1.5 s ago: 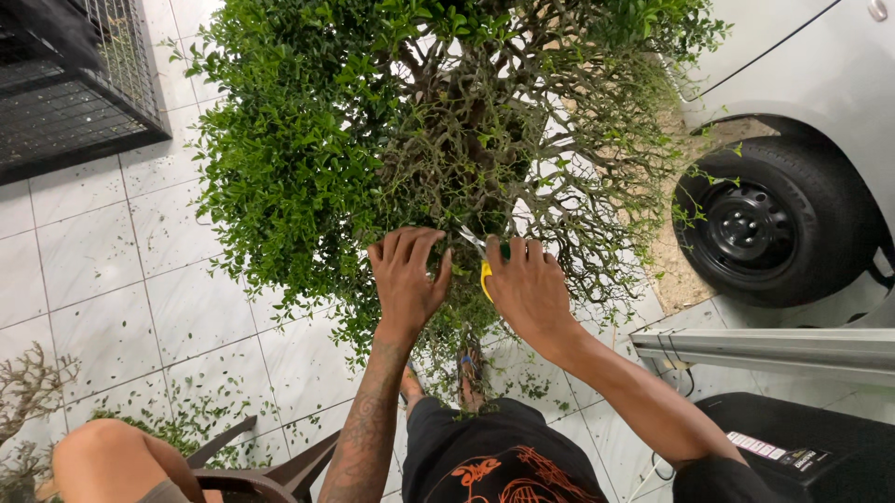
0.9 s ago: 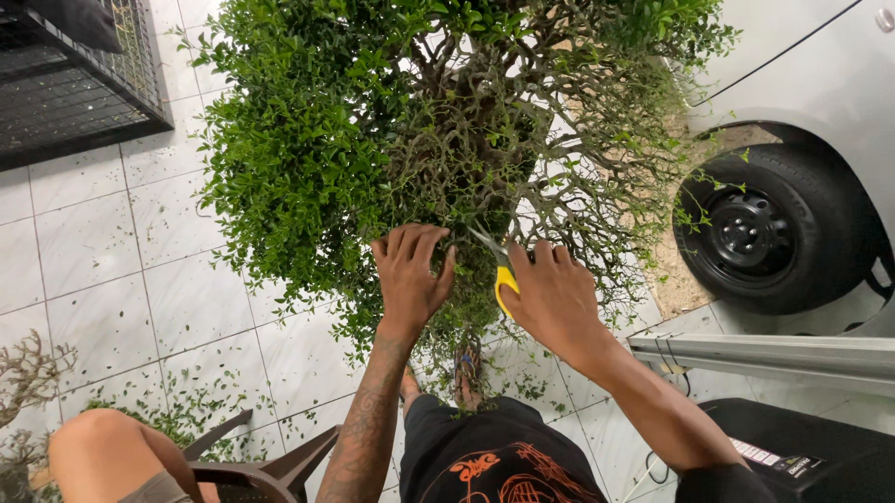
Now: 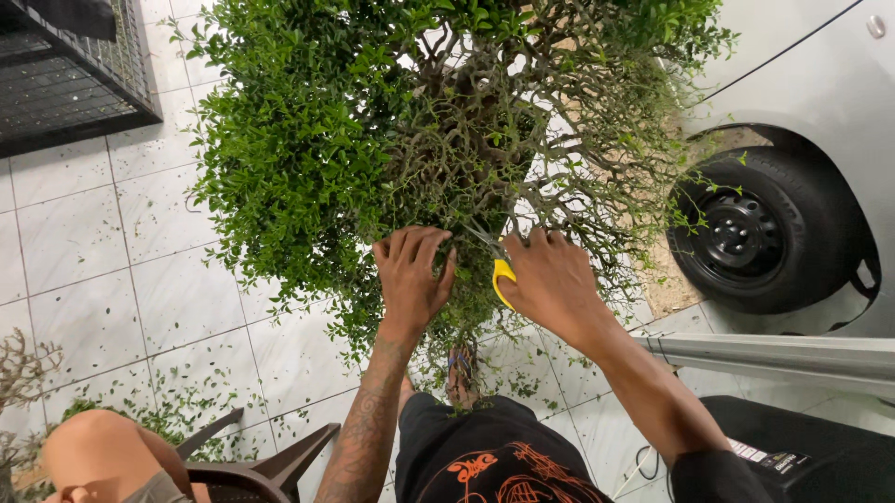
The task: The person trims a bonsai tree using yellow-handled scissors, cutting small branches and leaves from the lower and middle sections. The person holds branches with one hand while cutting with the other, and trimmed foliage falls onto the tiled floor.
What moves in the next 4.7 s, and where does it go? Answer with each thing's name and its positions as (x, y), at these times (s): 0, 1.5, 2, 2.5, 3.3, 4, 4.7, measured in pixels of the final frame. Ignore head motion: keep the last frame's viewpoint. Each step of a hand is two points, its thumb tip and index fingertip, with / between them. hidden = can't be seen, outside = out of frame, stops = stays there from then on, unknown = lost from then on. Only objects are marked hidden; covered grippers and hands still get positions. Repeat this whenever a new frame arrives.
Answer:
yellow and green handled scissors: (499, 260) (492, 249) (496, 242) (504, 254) (486, 239) (507, 252) (500, 252)
right hand: (502, 281)/(514, 253) (498, 267)/(509, 244) (516, 264)/(518, 254) (512, 274)/(523, 249) (511, 253)/(513, 249) (520, 268)/(524, 244) (511, 268)/(509, 239)

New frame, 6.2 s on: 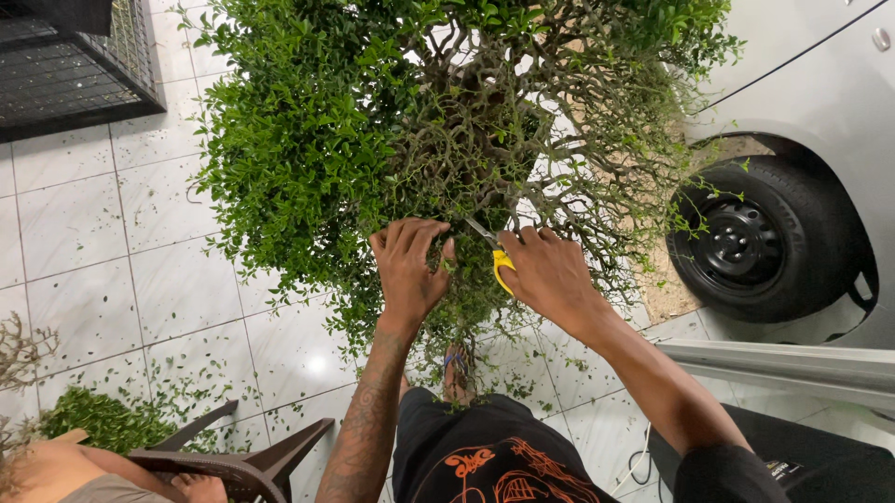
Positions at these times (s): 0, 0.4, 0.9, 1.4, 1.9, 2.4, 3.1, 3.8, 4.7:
left hand: (449, 238)/(446, 227) (448, 238)/(447, 227) (448, 238)/(447, 227) (448, 238)/(447, 227) (452, 244)/(449, 230) (445, 255)/(449, 227) (437, 233)/(437, 234) (437, 236)/(434, 240) (435, 220)/(442, 216)
right hand: (505, 268)/(505, 244) (514, 273)/(517, 246) (512, 269)/(512, 249) (510, 265)/(508, 244) (514, 264)/(518, 246) (517, 249)/(514, 241) (502, 281)/(507, 251) (493, 272)/(497, 257) (498, 279)/(503, 250)

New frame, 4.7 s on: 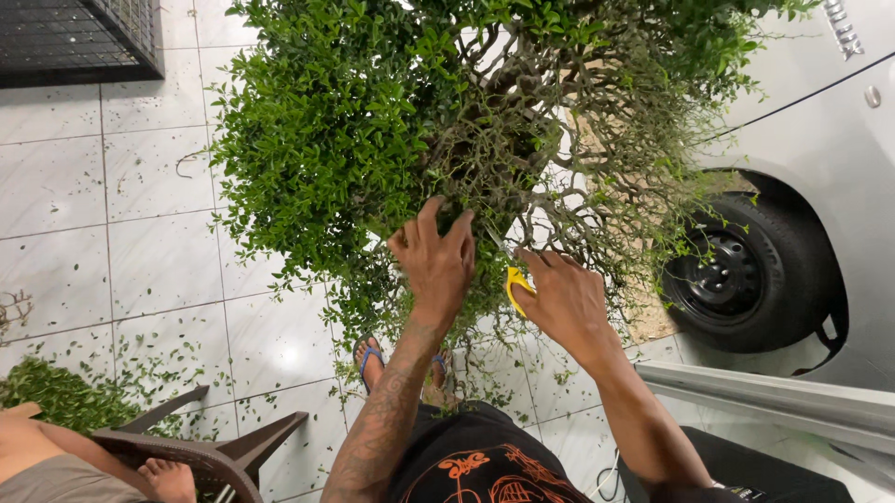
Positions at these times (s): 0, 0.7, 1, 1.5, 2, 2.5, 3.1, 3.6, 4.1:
yellow and green handled scissors: (513, 270) (521, 273) (525, 281) (542, 324) (504, 305) (508, 307) (504, 302) (505, 302) (501, 288)
left hand: (458, 220)/(465, 217) (463, 222)/(469, 225) (468, 236)/(465, 238) (491, 268)/(487, 268) (478, 269)/(479, 266) (476, 272)/(474, 266) (473, 274)/(471, 269) stops
right hand: (515, 285)/(520, 257) (526, 290)/(527, 261) (530, 301)/(530, 272) (548, 344)/(538, 313) (503, 325)/(506, 292) (499, 323)/(500, 290) (501, 295)/(484, 300) (506, 290)/(491, 311) (499, 274)/(490, 295)

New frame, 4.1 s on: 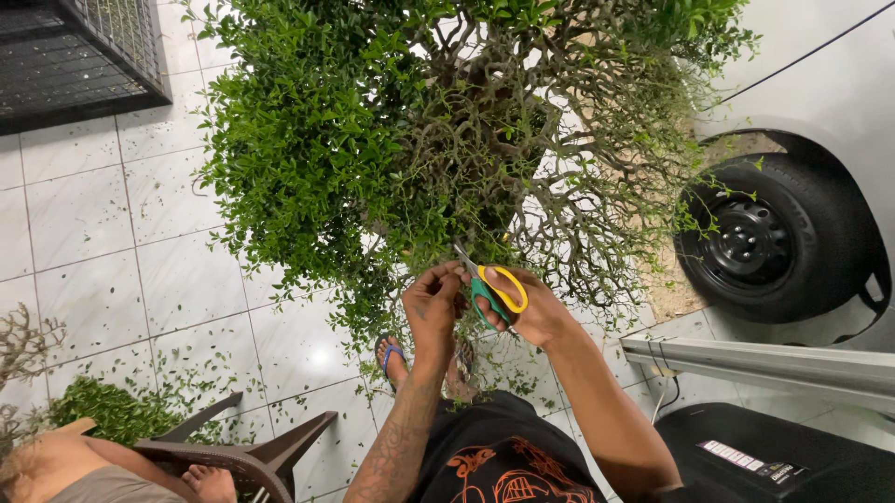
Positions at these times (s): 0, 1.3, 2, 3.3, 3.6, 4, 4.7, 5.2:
yellow and green handled scissors: (487, 282) (504, 317) (500, 312) (516, 315) (496, 296) (476, 287) (496, 302) (477, 281)
left hand: (457, 275)/(459, 266) (453, 271)/(457, 263) (456, 270)/(459, 261) (462, 253)/(466, 263) (464, 254)/(462, 259) (457, 257)/(453, 262) (471, 265)/(468, 249) (427, 227)/(434, 224)
right hand: (483, 269)/(477, 290) (502, 340)/(506, 308) (505, 329)/(498, 298) (516, 338)/(517, 308) (498, 319)/(504, 287) (479, 309)/(485, 276) (496, 322)/(501, 289) (475, 301)/(479, 265)

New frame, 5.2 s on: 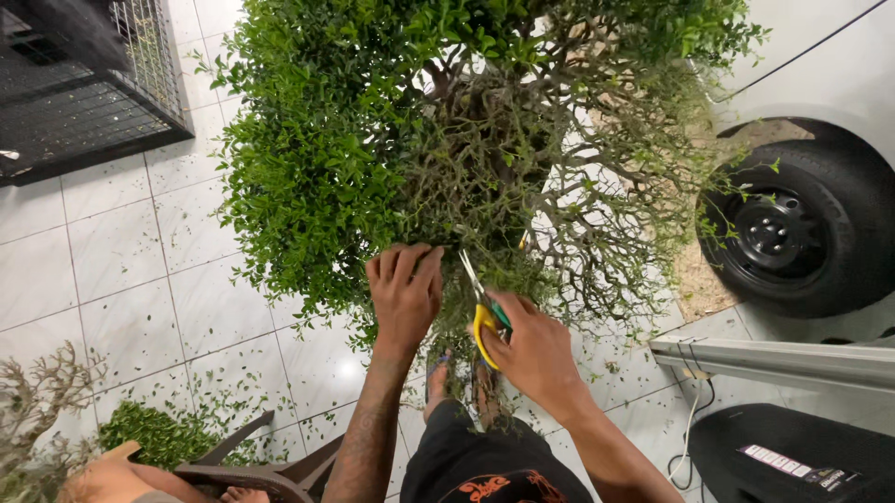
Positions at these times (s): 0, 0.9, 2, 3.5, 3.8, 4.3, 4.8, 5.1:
yellow and green handled scissors: (485, 306) (456, 279) (459, 292) (465, 274) (475, 274) (468, 281) (470, 277) (466, 270)
right hand: (485, 327)/(487, 290) (450, 292)/(471, 266) (455, 305)/(469, 282) (469, 295)/(472, 264) (475, 295)/(483, 263) (467, 296)/(475, 269) (469, 295)/(478, 271) (464, 285)/(476, 264)

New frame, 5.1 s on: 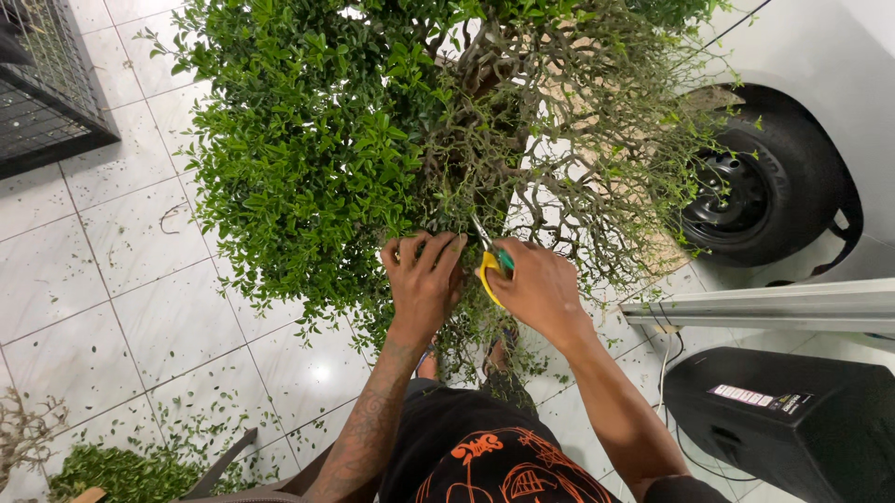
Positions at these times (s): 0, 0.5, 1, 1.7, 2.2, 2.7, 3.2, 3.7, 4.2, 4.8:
yellow and green handled scissors: (489, 254) (495, 263) (506, 269) (495, 265) (494, 264) (479, 260) (488, 259) (491, 258) (502, 256) (501, 270)
right hand: (492, 270)/(497, 247) (493, 277)/(495, 260) (498, 265)/(485, 269) (480, 261)/(478, 267) (483, 267)/(482, 266) (472, 275)/(489, 259) (490, 267)/(491, 249) (492, 271)/(497, 253) (506, 269)/(501, 251) (494, 259)/(481, 268)

